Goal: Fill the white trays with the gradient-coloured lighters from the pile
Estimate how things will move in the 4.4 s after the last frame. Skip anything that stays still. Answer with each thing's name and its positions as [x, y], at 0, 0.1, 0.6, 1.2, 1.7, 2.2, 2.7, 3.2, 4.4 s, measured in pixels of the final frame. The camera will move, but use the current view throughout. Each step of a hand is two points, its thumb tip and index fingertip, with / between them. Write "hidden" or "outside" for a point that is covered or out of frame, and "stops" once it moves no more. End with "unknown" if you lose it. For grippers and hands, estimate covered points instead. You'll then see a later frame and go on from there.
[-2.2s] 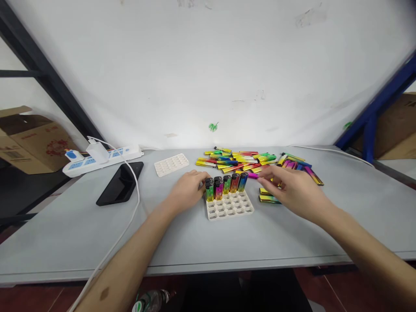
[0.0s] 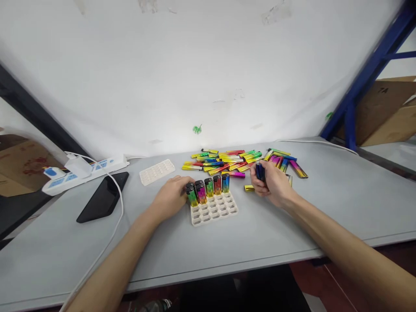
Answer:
blue-gold gradient lighter: [260, 172] [261, 173] [262, 173] [229, 186] [209, 188] stops
blue-gold gradient lighter: [250, 188] [250, 188] [250, 188] [250, 188] [250, 188] [256, 188] [261, 163] [251, 166] [243, 174]
left hand: [184, 193]/[196, 187] [185, 194]/[196, 187] [185, 193]/[196, 187] [185, 173]/[192, 174] [207, 198]/[207, 180] [207, 193]/[207, 179] [210, 197]/[211, 185] [199, 187]/[203, 177] [186, 177]/[192, 183]
right hand: [256, 164]/[255, 177] [258, 160]/[254, 173] [259, 161]/[253, 169] [227, 183]/[227, 175] [211, 194]/[213, 191] [260, 193]/[256, 185] [260, 156]/[261, 162] [251, 152]/[250, 173] [236, 170]/[238, 175]

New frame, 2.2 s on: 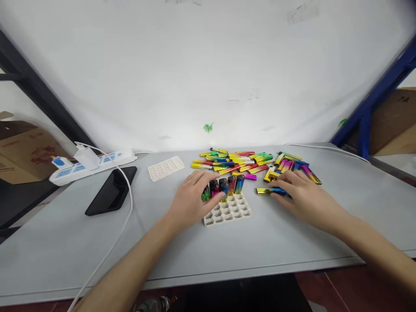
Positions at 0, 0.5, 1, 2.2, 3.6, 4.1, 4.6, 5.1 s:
blue-gold gradient lighter: [270, 191] [281, 165] [268, 167] [260, 176] [237, 191] [233, 188] stops
left hand: [221, 193]/[220, 178] [224, 197]/[226, 185] [215, 186]/[217, 176] [199, 175]/[204, 181] stops
right hand: [273, 196]/[268, 188] [280, 158]/[279, 164] [267, 153]/[265, 174] [252, 171]/[252, 177] [242, 192]/[237, 184] [287, 145]/[252, 158] [308, 139]/[267, 145] [268, 175]/[266, 173]

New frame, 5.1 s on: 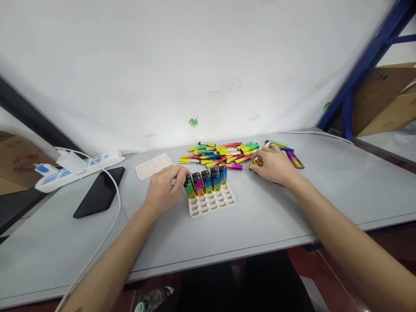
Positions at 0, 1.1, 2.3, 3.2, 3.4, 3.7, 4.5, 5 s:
pink-gold gradient lighter: [257, 162] [251, 163] [253, 171] [250, 167] [251, 168] [250, 164] [248, 166] [232, 175]
right hand: [253, 165]/[252, 162] [244, 162]/[240, 160] [237, 158]/[244, 169] [243, 151]/[240, 170] [243, 157]/[233, 163] [245, 156]/[234, 155] [246, 149]/[235, 158] [233, 172]/[235, 165]

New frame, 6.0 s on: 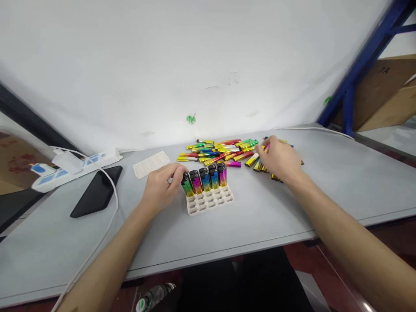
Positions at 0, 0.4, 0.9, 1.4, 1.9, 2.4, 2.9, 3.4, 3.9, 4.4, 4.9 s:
pink-gold gradient lighter: hidden [270, 146] [247, 151] [243, 155] [247, 158] [248, 159] [248, 160] [246, 160] [240, 166] [188, 187] [187, 190]
right hand: [259, 146]/[265, 148] [269, 147]/[273, 145] [246, 156]/[246, 152] [239, 156]/[239, 152] [242, 150]/[246, 157] [241, 145]/[243, 157] [245, 152]/[243, 157] [244, 152]/[239, 156] [233, 155]/[234, 160] [190, 193]/[188, 187] [206, 168]/[205, 168]

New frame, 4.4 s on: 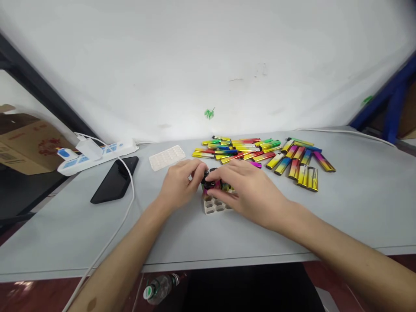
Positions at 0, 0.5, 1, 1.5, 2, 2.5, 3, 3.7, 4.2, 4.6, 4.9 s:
pink-gold gradient lighter: hidden hidden [266, 163] [277, 148] [271, 152] [273, 155] [272, 156] [267, 184] [222, 186] [218, 188] [218, 184]
right hand: [211, 191]/[210, 185] [230, 166]/[227, 166] [256, 169]/[262, 167] [275, 135]/[269, 141] [268, 139]/[265, 152] [268, 147]/[272, 161] [268, 147]/[271, 161] [263, 173]/[261, 172] [222, 192]/[226, 182] [223, 187]/[224, 185] [262, 159]/[271, 151]

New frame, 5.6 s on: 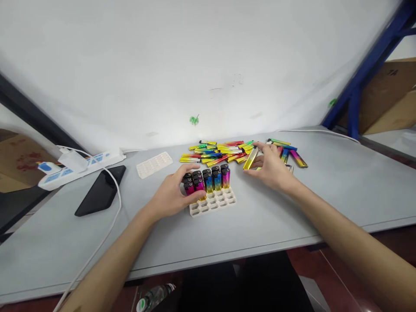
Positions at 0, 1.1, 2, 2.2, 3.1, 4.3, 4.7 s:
silver-gold gradient lighter: [251, 159] [256, 157] [260, 161] [261, 162] [259, 163] [212, 187] [216, 182]
left hand: [206, 192]/[201, 170] [208, 195]/[204, 179] [209, 194]/[204, 181] [209, 194]/[204, 182] [208, 194]/[205, 181] [207, 189]/[210, 176] [212, 187]/[215, 178]
right hand: [245, 169]/[253, 144] [247, 158]/[248, 156] unknown

